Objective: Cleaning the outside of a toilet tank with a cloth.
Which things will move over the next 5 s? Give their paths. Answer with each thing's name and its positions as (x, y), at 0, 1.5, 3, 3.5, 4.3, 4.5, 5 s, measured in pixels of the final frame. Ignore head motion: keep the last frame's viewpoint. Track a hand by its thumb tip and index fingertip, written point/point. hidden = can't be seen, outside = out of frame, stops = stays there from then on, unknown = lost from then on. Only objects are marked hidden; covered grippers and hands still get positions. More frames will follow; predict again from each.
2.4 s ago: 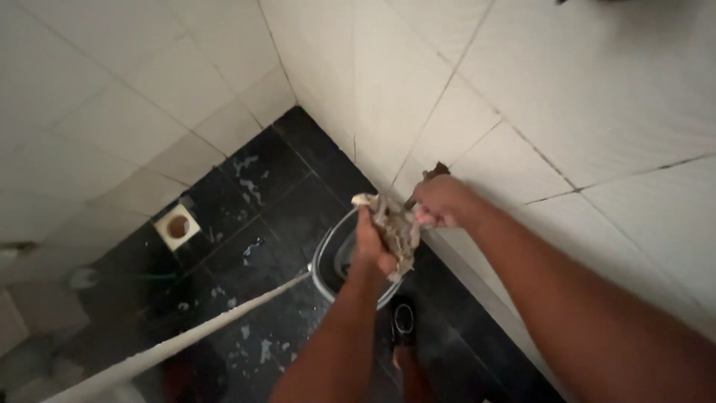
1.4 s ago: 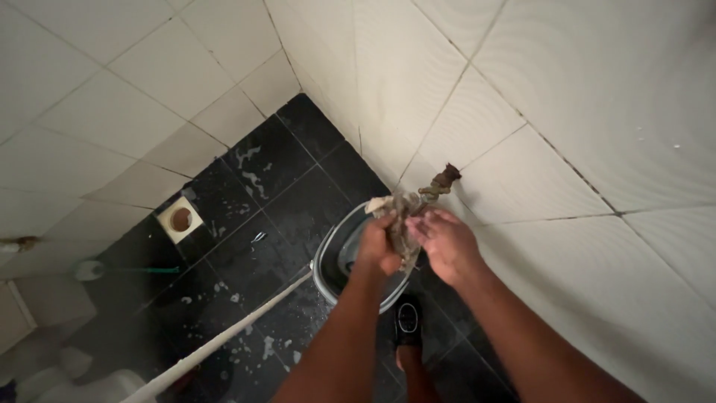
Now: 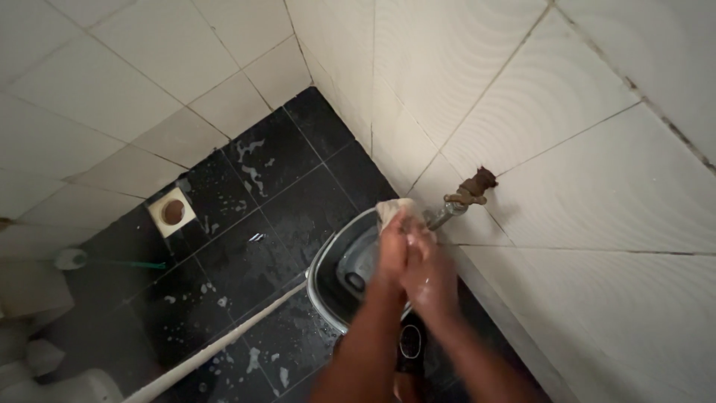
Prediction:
beige and grey patterned cloth: (396, 213) (402, 221) (406, 212) (425, 223) (410, 213) (403, 224) (378, 229)
left hand: (407, 215)/(421, 220) (398, 198)/(410, 197) (416, 220)/(432, 228) (392, 200)/(412, 193) (370, 206)/(385, 203) (350, 221)/(389, 206) (318, 231)/(363, 193)
right hand: (416, 236)/(412, 242) (425, 213)/(424, 210) (415, 209)/(411, 216) (444, 233)/(453, 218) (409, 193)/(400, 200) (417, 204)/(392, 212) (399, 207)/(367, 211)

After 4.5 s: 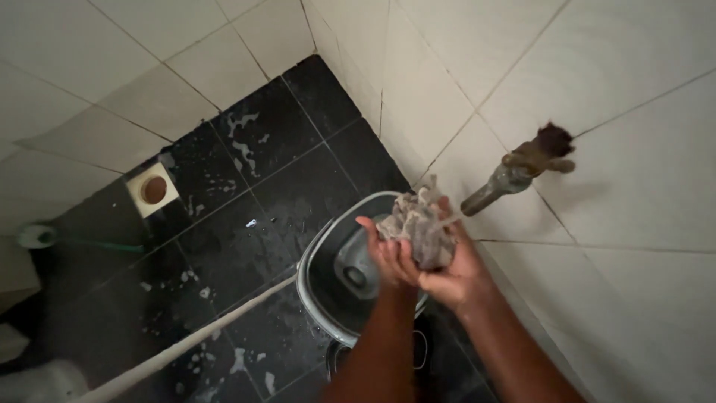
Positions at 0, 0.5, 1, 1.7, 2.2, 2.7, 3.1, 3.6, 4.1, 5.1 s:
beige and grey patterned cloth: (421, 227) (396, 231) (391, 242) (404, 213) (401, 207) (404, 202) (409, 208) (411, 212) (414, 201) (407, 217)
left hand: (362, 220)/(406, 207) (332, 230)/(383, 191) (375, 217)/(389, 213) (395, 193)/(399, 194) (404, 195)/(408, 198) (389, 187)/(405, 184) (391, 201)/(416, 196) (409, 182)/(417, 183) (408, 194)/(412, 195) (404, 208)/(404, 208)
right hand: (440, 206)/(411, 213) (420, 209)/(384, 211) (393, 227)/(386, 230) (392, 214)/(393, 213) (395, 216)/(408, 217) (402, 199)/(399, 204) (406, 188)/(397, 199) (398, 205)/(399, 209) (401, 222)/(411, 210) (406, 241)/(417, 208)

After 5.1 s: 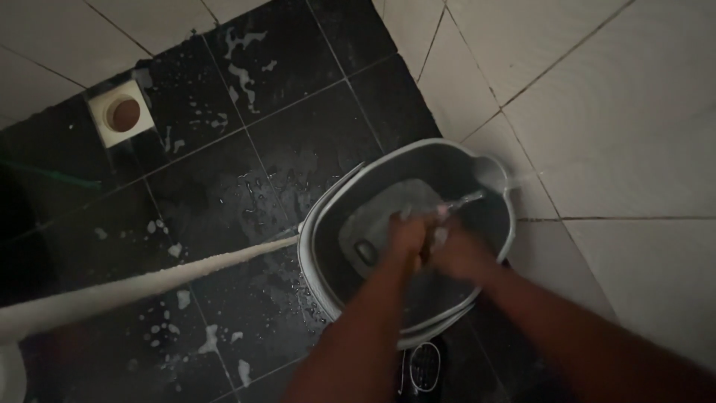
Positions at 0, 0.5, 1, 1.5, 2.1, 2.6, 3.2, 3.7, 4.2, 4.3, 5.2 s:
beige and grey patterned cloth: (432, 229) (432, 251) (453, 229) (455, 239) (460, 248) (463, 244) (462, 268) (467, 245) (471, 221) (474, 222) (511, 205)
grey plastic bucket: (405, 241) (405, 241) (427, 259) (392, 259) (386, 264) (387, 269) (375, 292) stops
left hand: (431, 215)/(427, 213) (413, 259)/(416, 248) (443, 210)/(430, 205) (447, 215)/(413, 208) (454, 223)/(420, 210) (454, 217)/(435, 209) (451, 207)/(452, 220) (473, 185)/(491, 199) (441, 192)/(461, 192) (439, 192)/(465, 190) (452, 203)/(449, 187)
right hand: (425, 265)/(449, 220) (428, 276)/(457, 233) (482, 223)/(540, 219) (488, 241)/(500, 239) (482, 245)/(494, 245) (489, 235)/(510, 229) (487, 197)/(474, 214) (496, 197)/(496, 209) (481, 207)/(533, 219) (495, 201)/(541, 222) (570, 190)/(538, 171)

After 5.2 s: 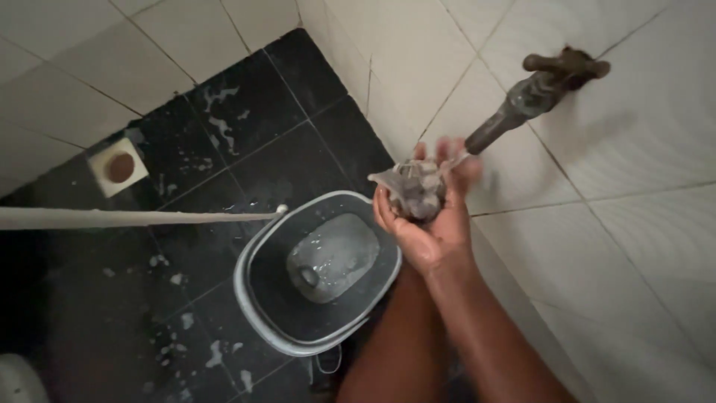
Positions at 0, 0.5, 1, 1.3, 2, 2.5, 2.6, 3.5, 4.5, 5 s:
beige and grey patterned cloth: (416, 188) (425, 230) (458, 202) (462, 247) (456, 205) (391, 193) (388, 199) (314, 385) outside hidden
left hand: (381, 199)/(378, 187) (433, 181)/(434, 177) (473, 194)/(457, 172) (458, 203)/(485, 175) (468, 200)/(460, 185) (403, 178)/(402, 179) (396, 182)/(396, 185) (299, 364)/(316, 355) outside unknown
right hand: (453, 166)/(430, 158) (421, 212)/(418, 207) (437, 238)/(464, 208) (446, 260)/(440, 258) (429, 242)/(433, 255) (412, 221)/(416, 207) (410, 229)/(416, 211) outside/(337, 392) outside unknown

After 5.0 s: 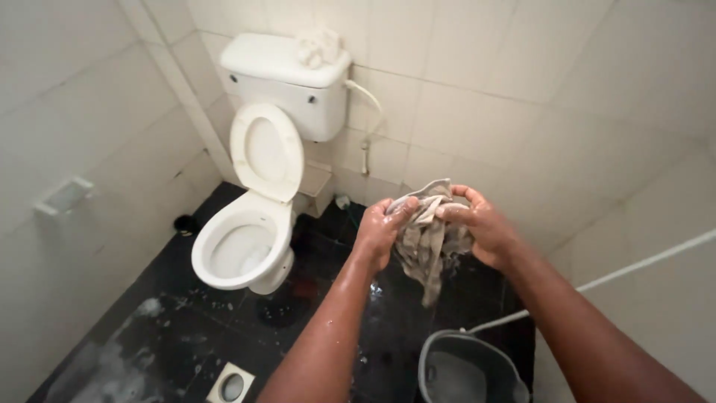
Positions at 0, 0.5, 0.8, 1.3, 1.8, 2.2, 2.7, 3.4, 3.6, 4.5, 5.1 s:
beige and grey patterned cloth: (430, 235) (337, 190) (302, 157) (278, 136) (285, 77) (282, 52) (290, 57) (299, 68) (309, 80) (382, 268) (441, 321)
crumpled white cloth: (317, 47) (317, 47) (317, 47) (317, 47) (317, 47) (317, 47) (317, 47) (324, 47) (336, 56) (436, 283) (470, 362)
left hand: (415, 204)/(415, 211) (339, 151)/(338, 158) (300, 154)/(300, 145) (227, 132)/(240, 129) (236, 73)/(238, 72) (278, 34)/(283, 30) (294, 35)/(296, 28) (302, 40)/(300, 31) (318, 56)/(325, 49) (416, 256)/(430, 251) (460, 309)/(463, 305)
right hand: (440, 213)/(441, 192) (350, 156)/(357, 162) (312, 88)/(318, 103) (323, 74)/(336, 77) (328, 40)/(328, 54) (285, 37)/(286, 38) (322, 51)/(316, 22) (325, 57)/(328, 45) (330, 60)/(340, 56) (430, 287)/(448, 288) (475, 362)/(490, 379)

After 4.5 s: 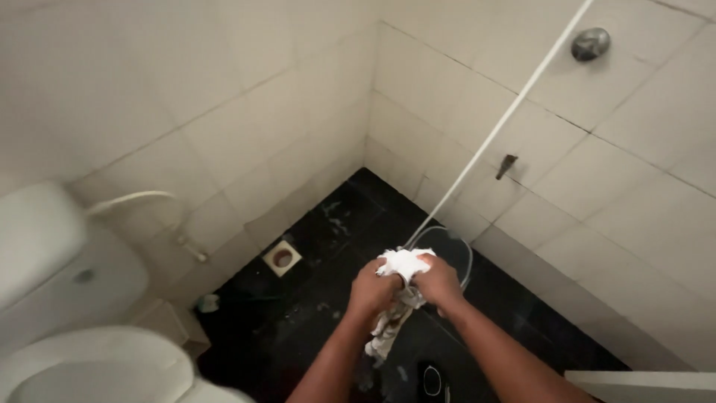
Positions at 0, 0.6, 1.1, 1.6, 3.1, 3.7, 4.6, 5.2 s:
beige and grey patterned cloth: (392, 319) (449, 281) (453, 279) (456, 279) (434, 244) (343, 282) (133, 357) outside
crumpled white cloth: (404, 264) (452, 264) (434, 262) (434, 262) (434, 262) (434, 262) hidden hidden
left hand: (399, 279)/(388, 258) (447, 260)/(436, 253) (449, 257)/(446, 255) (453, 257)/(451, 256) (417, 227)/(422, 225) (312, 256)/(313, 262) (71, 320)/(100, 309) outside
right hand: (412, 273)/(416, 257) (462, 263)/(470, 256) (466, 282)/(467, 287) (469, 279)/(469, 282) (446, 224)/(434, 229) (363, 236)/(364, 231) (114, 324)/(91, 300) outside

